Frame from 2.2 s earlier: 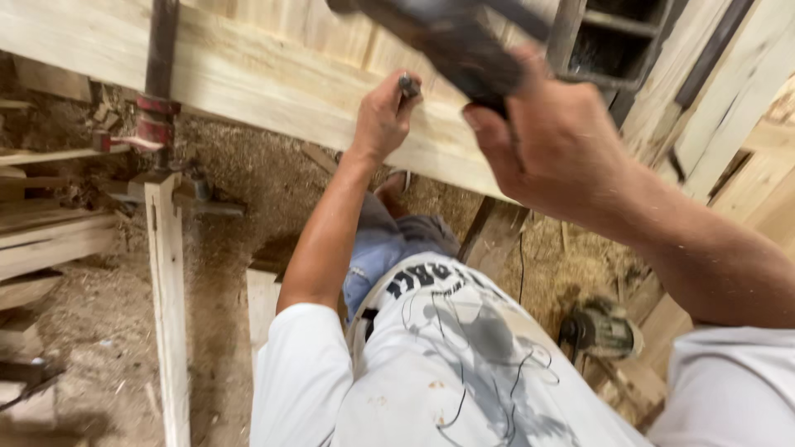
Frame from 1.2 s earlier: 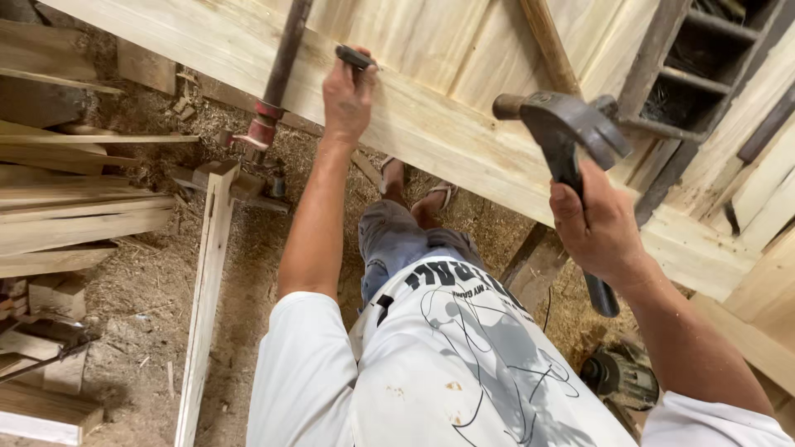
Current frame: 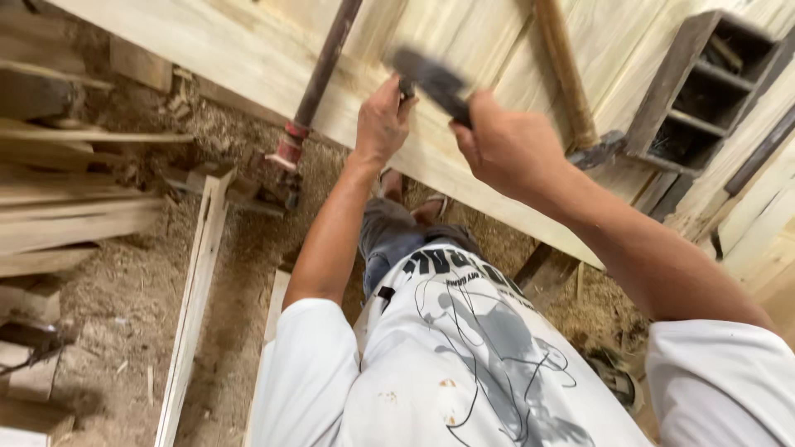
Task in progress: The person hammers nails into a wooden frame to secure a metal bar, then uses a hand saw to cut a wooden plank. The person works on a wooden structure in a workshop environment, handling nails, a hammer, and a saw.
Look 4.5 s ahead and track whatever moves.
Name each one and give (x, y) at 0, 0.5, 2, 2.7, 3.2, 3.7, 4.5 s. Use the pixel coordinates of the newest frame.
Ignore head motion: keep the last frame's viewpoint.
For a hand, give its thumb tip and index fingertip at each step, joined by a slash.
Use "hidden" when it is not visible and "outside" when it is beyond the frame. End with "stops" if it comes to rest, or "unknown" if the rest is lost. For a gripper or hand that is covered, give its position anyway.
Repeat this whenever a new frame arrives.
claw hammer with black handle: (450, 93) (553, 96) (519, 112) (610, 257) (620, 247) (618, 235) (744, 219)
dark metal nail punch: (406, 87) (267, 5) (232, 5) (644, 104) (699, 80) stops
small bunch of nails: hidden hidden hidden hidden hidden (703, 147) (726, 115)
left hand: (415, 87)/(407, 78) (292, 19)/(287, 10) outside (660, 108)/(656, 97) (692, 141)/(690, 142) (695, 142)/(689, 142) (739, 123)/(727, 125)
right hand: (458, 119)/(477, 120) (538, 115)/(539, 133) (499, 126)/(500, 123) (604, 254)/(616, 257) (611, 247)/(624, 250) (612, 238)/(617, 244) (725, 209)/(719, 209)

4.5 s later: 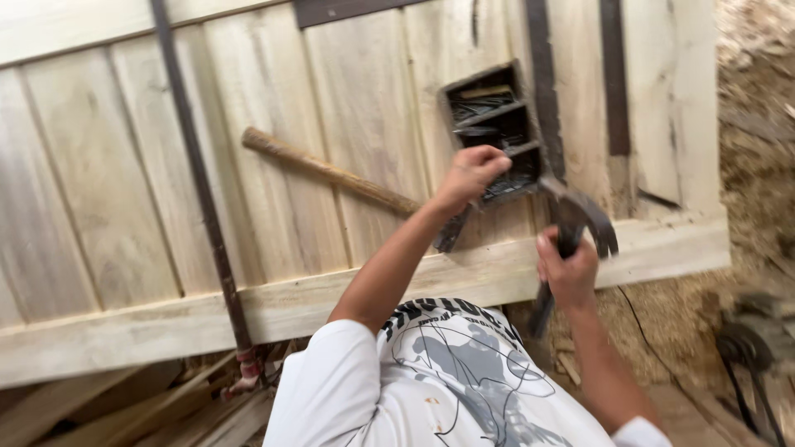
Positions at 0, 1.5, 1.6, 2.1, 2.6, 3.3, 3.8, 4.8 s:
claw hammer with black handle: (566, 236) (521, 104) (513, 90) outside outside outside outside outside
small bunch of nails: (499, 156) (468, 122) (461, 109) hidden hidden hidden hidden hidden
thin steel nail: hidden (484, 113) (481, 101) outside outside outside hidden hidden
left hand: (509, 159)/(510, 159) (470, 110)/(477, 108) (474, 101)/(477, 95) outside outside outside outside (439, 6)/(439, 6)
right hand: (542, 239)/(542, 239) (499, 107)/(498, 114) (493, 91)/(492, 102) (520, 3)/(521, 7) outside outside outside outside

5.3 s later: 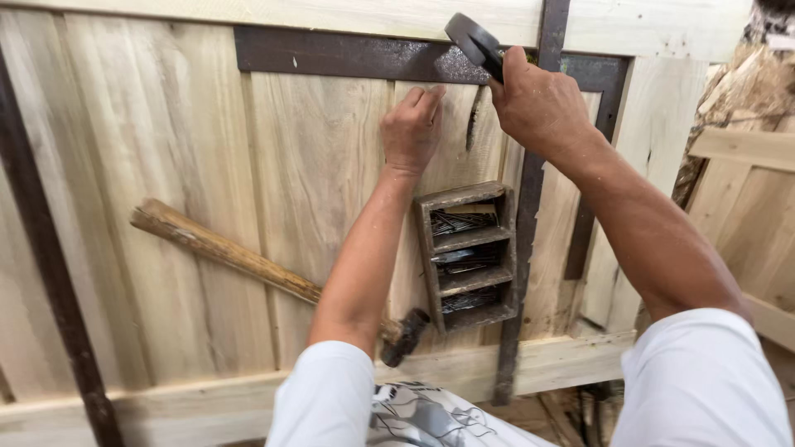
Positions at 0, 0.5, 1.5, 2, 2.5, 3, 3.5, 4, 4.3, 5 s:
claw hammer with black handle: (487, 55) (490, 57) (537, 138) (353, 261) (311, 307) (273, 214) (364, 210) (402, 111) (326, 54) (308, 46)
small bunch of nails: hidden hidden (381, 152) (322, 265) (265, 292) hidden hidden hidden hidden hidden
thin steel nail: hidden hidden hidden hidden hidden (266, 231) (289, 31) (303, 25) stops
left hand: (437, 102)/(438, 93) (439, 96)/(442, 92) (373, 126)/(379, 104) (306, 249)/(311, 225) (259, 270)/(278, 259) (273, 234)/(275, 234) (281, 36)/(283, 24) (299, 30)/(300, 20) (301, 32)/(303, 23) (295, 29)/(293, 17)
right hand: (489, 87)/(511, 84) (494, 82)/(511, 80) (503, 165)/(524, 144) (323, 290)/(345, 266) (287, 320)/(304, 314) (249, 232)/(273, 219) (332, 209)/(354, 212) (379, 130)/(391, 118) (343, 90)/(360, 71) (329, 69)/(348, 60)

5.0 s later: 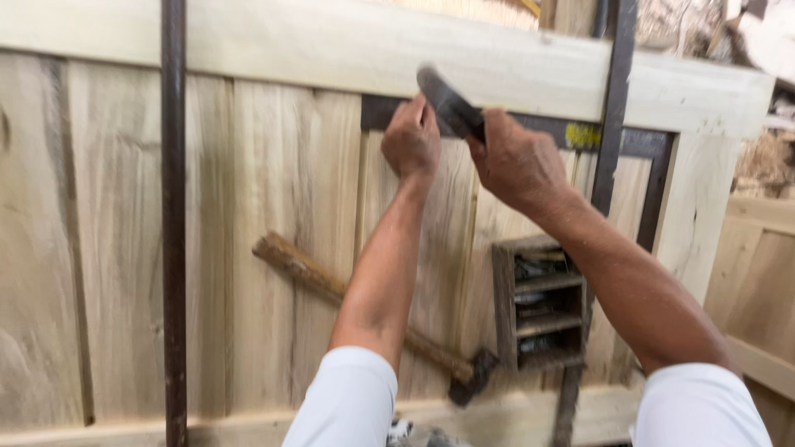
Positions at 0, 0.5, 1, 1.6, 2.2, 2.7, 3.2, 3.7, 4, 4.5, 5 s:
claw hammer with black handle: (457, 112) (465, 107) (503, 130) (456, 109) (514, 108) (481, 90) (500, 129) (426, 193) (421, 193) (429, 187) (395, 158)
small bunch of nails: hidden hidden hidden hidden hidden hidden (394, 145) (386, 205) hidden hidden hidden
thin steel nail: hidden hidden hidden hidden hidden hidden hidden (391, 209) (388, 211) (322, 138) (282, 73)
left hand: (425, 97)/(425, 88) (420, 110)/(418, 103) (414, 129)/(413, 119) (411, 132)/(414, 116) (407, 139)/(410, 125) (402, 136)/(408, 118) (389, 138)/(402, 120) (372, 187)/(380, 160) (382, 210)/(385, 194) (325, 140)/(327, 139) (280, 74)/(282, 69)
right hand: (473, 130)/(487, 124) (476, 136)/(492, 125) (486, 152)/(489, 138) (476, 136)/(488, 135) (484, 126)/(487, 118) (482, 124)/(495, 122) (485, 136)/(498, 135) (392, 210)/(408, 189) (395, 217)/(411, 204) (396, 207)/(423, 200) (363, 183)/(393, 172)

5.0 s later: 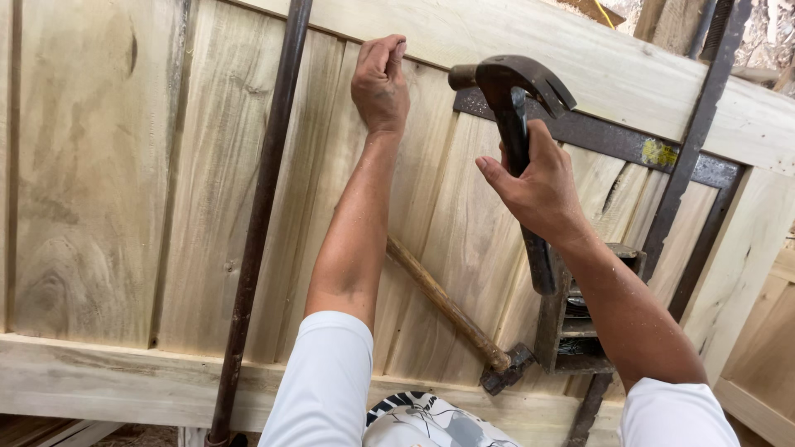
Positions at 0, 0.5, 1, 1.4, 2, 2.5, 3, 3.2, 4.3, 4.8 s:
claw hammer with black handle: (517, 143) (460, 63) (426, 66) (433, 67) (437, 56) (434, 49) (447, 46) (435, 49) (446, 41) (522, 299)
left hand: (400, 45)/(402, 41) (401, 45)/(403, 42) (398, 53)/(398, 52) (399, 52)/(398, 47) (400, 54)/(393, 55) (380, 76)/(372, 48) (380, 80)/(371, 59) (380, 84)/(372, 62) (381, 76)/(372, 55) (367, 85)/(380, 83)
right hand: (480, 162)/(510, 156) (446, 93)/(464, 79) (442, 99)/(460, 91) (444, 102)/(465, 96) (435, 88)/(459, 77) (441, 79)/(462, 64) (441, 86)/(457, 62) (447, 91)/(467, 85) (456, 81)/(475, 66) (498, 296)/(506, 297)

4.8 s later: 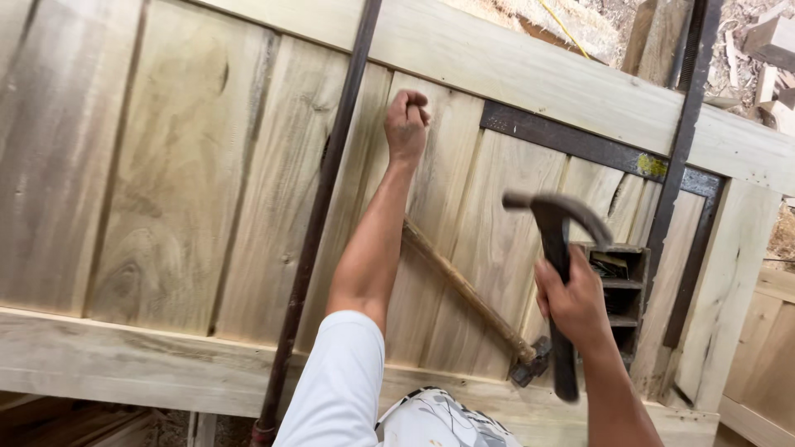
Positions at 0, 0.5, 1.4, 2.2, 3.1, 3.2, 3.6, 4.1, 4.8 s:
claw hammer with black handle: (558, 263) (520, 404) (470, 252) (338, 26) (320, 24) (324, 33) (330, 40) (331, 38) (344, 17)
thin steel nail: hidden hidden (294, 57) (315, 31) (310, 31) (315, 37) (317, 42) (317, 40) (317, 36)
left hand: (414, 103)/(425, 101) (406, 311)/(414, 295) (296, 57)/(299, 53) (316, 38)/(315, 32) (312, 36)/(314, 30) (314, 44)/(316, 35) (315, 38)/(316, 32) (290, 58)/(290, 50) (286, 53)/(289, 40)
right hand: (538, 261)/(543, 265) (503, 410)/(508, 422) (446, 255)/(454, 256) (349, 64)/(360, 52) (330, 54)/(343, 45) (339, 65)/(352, 59) (348, 69)/(362, 68) (340, 67)/(357, 56) (334, 49)/(342, 29)

